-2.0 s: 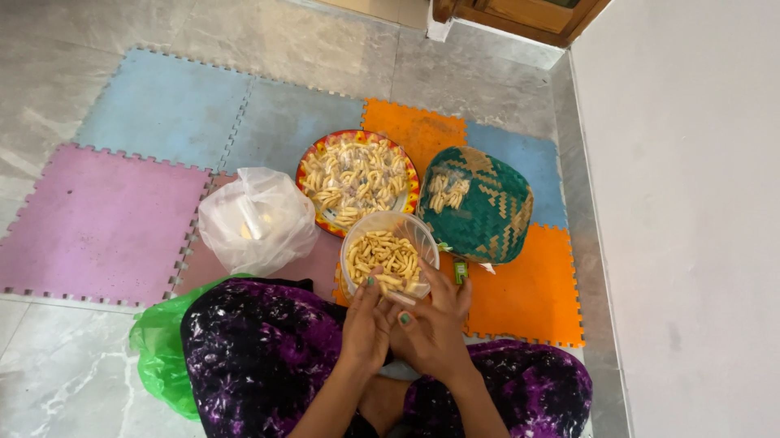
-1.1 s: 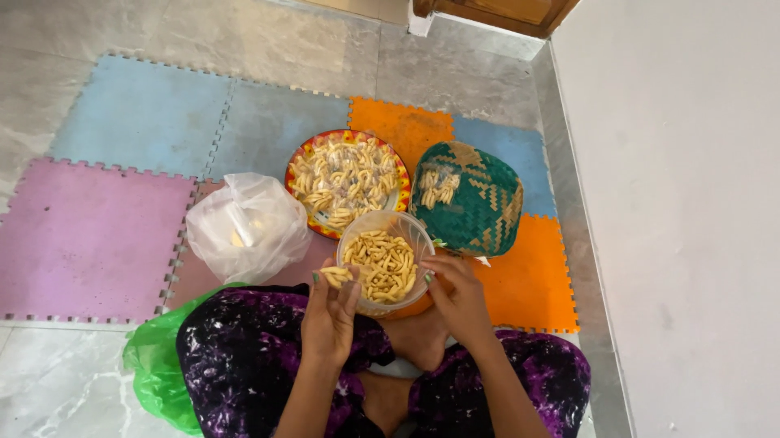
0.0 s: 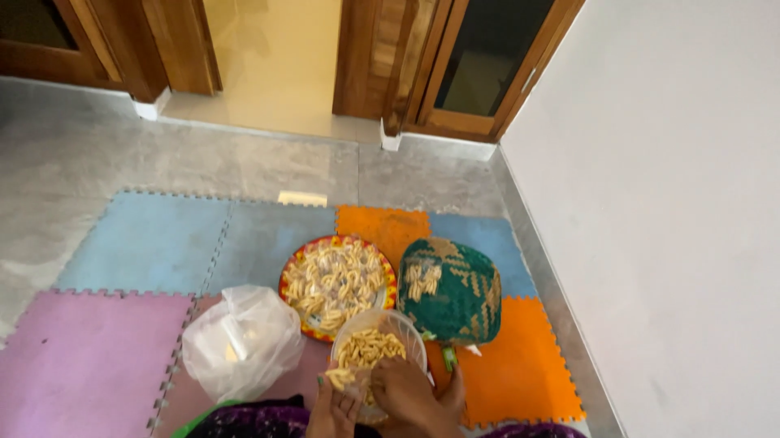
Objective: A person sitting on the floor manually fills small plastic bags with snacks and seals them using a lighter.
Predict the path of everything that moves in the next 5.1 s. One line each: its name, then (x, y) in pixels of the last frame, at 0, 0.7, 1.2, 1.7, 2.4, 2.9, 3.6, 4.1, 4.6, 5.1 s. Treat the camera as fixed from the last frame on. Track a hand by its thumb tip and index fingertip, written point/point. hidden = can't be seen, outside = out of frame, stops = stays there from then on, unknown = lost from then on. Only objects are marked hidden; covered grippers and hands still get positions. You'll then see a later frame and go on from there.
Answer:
small clear plastic bag of snack sticks: (345, 380) (341, 378) (355, 366) (373, 362) (385, 363) (388, 359) (387, 367) (386, 370) (389, 372) (397, 375)
left hand: (320, 372)/(334, 370) (314, 373)/(331, 365) (326, 362)/(340, 353) (346, 356)/(351, 343) (366, 352)/(366, 335) (365, 353)/(369, 338) (370, 364)/(383, 362) (365, 368)/(369, 346) (363, 367)/(369, 344) (372, 371)/(378, 351)
right hand: (375, 385)/(381, 392) (367, 378)/(366, 376) (392, 362)/(384, 352) (416, 371)/(407, 357) (414, 370)/(411, 366) (419, 369)/(433, 371) (413, 376)/(423, 379) (412, 383)/(419, 382) (411, 404)/(404, 382) (405, 407)/(396, 384)

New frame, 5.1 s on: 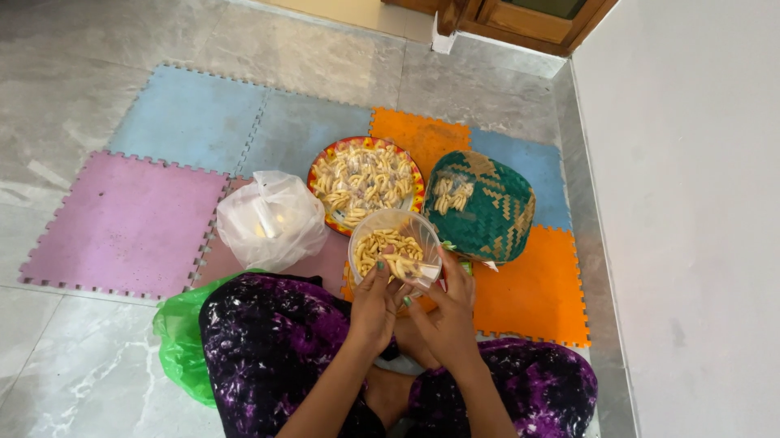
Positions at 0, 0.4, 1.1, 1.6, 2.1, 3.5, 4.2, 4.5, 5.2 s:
small clear plastic bag of snack sticks: (408, 270) (409, 271) (367, 257) (360, 258) (369, 264) (364, 260) stops
left hand: (384, 263)/(393, 247) (383, 264)/(393, 249) (338, 253)/(350, 241) (337, 254)/(349, 242) (346, 257)/(358, 246) stops
right hand: (411, 298)/(406, 277) (408, 298)/(400, 280) (454, 261)/(446, 246) (420, 252)/(412, 244) (413, 260)/(411, 251) (407, 271)/(402, 267) (408, 270)/(404, 266) (408, 273)/(407, 270) (401, 271)/(401, 267)

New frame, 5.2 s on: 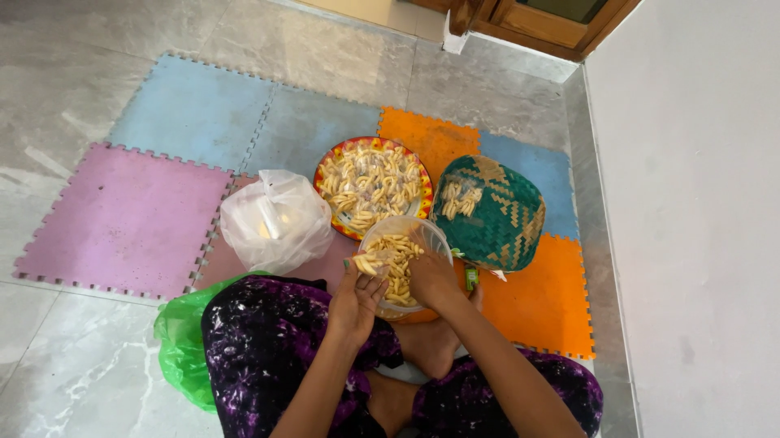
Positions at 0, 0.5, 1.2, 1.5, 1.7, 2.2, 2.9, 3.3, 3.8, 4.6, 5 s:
small clear plastic bag of snack sticks: (370, 264) (370, 263) (369, 264) (369, 264) (369, 263) (376, 261) (401, 272) (409, 278) (408, 279) (419, 282) (412, 282)
left hand: (349, 260)/(363, 254) (349, 260)/(365, 253) (349, 256)/(365, 253) (348, 258)/(365, 252) (349, 259)/(365, 252) (356, 254)/(367, 253) (375, 259)/(380, 256) (383, 266)/(393, 255) (385, 274)/(393, 254) (395, 277)/(404, 259) (389, 278)/(395, 270)
right hand: (410, 277)/(409, 272) (413, 279)/(410, 267) (419, 278)/(408, 273) (421, 279)/(410, 272) (419, 280)/(410, 272) (423, 257)/(420, 246) (426, 281)/(427, 252) (434, 289)/(439, 276) (440, 291)/(434, 279) (434, 317)/(420, 289) (430, 309)/(421, 285)

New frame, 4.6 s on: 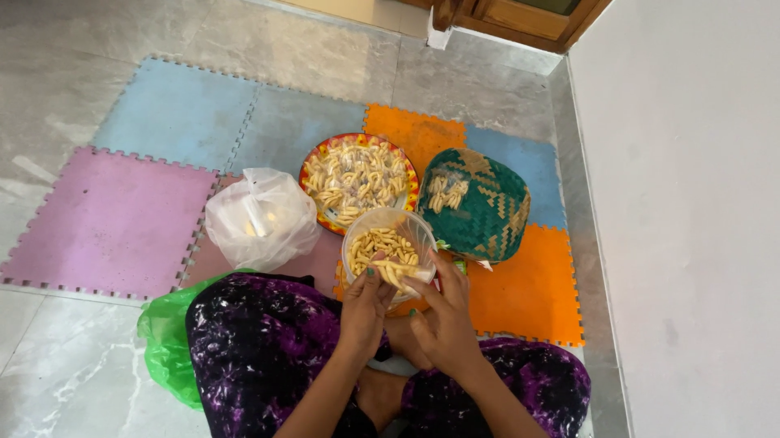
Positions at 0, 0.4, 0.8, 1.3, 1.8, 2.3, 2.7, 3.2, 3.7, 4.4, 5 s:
small clear plastic bag of snack sticks: (400, 274) (394, 274) (402, 278) (406, 289) (401, 297) (411, 284) (411, 285) (408, 288) (408, 295) (406, 298) (410, 280)
left hand: (376, 270)/(387, 252) (371, 271)/(378, 263) (382, 276)/(395, 270) (388, 274)/(403, 262) (400, 282)/(408, 274) (402, 278)/(411, 270) (418, 290)/(420, 268) (406, 282)/(407, 274) (398, 276)/(395, 277) (399, 273)/(412, 272) (402, 273)/(410, 267)
right hand: (414, 307)/(400, 280) (411, 300)/(402, 276) (423, 278)/(414, 277) (429, 269)/(425, 277) (413, 283)/(420, 293) (410, 301)/(423, 261) (424, 281)/(419, 270) (414, 290)/(420, 262) (428, 284)/(422, 284) (427, 285)/(424, 286) (414, 277)/(410, 276)

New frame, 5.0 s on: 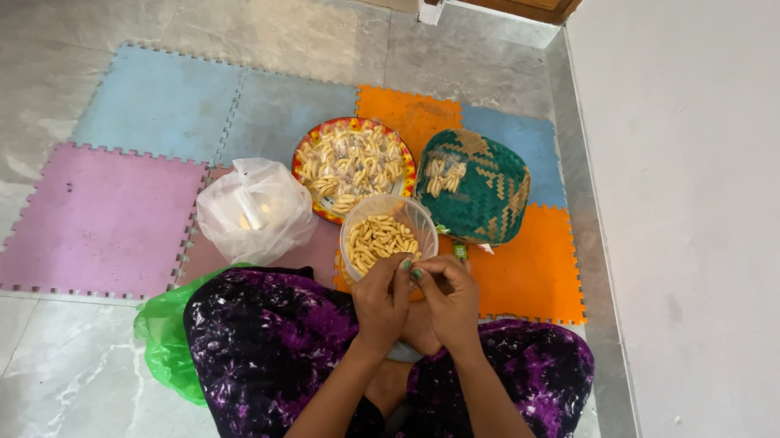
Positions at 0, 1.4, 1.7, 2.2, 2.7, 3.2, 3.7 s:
small clear plastic bag of snack sticks: (412, 268) (400, 267) (399, 266) (399, 266) (380, 258) (351, 268) (361, 260)
left hand: (404, 261)/(411, 255) (400, 251)/(397, 249) (397, 251)/(396, 248) (398, 246)/(398, 250) (373, 242)/(378, 251) (342, 254)/(350, 262) (356, 247)/(361, 264)
right hand: (416, 265)/(412, 264) (422, 254)/(416, 257) (422, 257)/(420, 257) (427, 259)/(424, 256) (458, 245)/(456, 235) (423, 252)/(418, 257) (426, 250)/(434, 243)

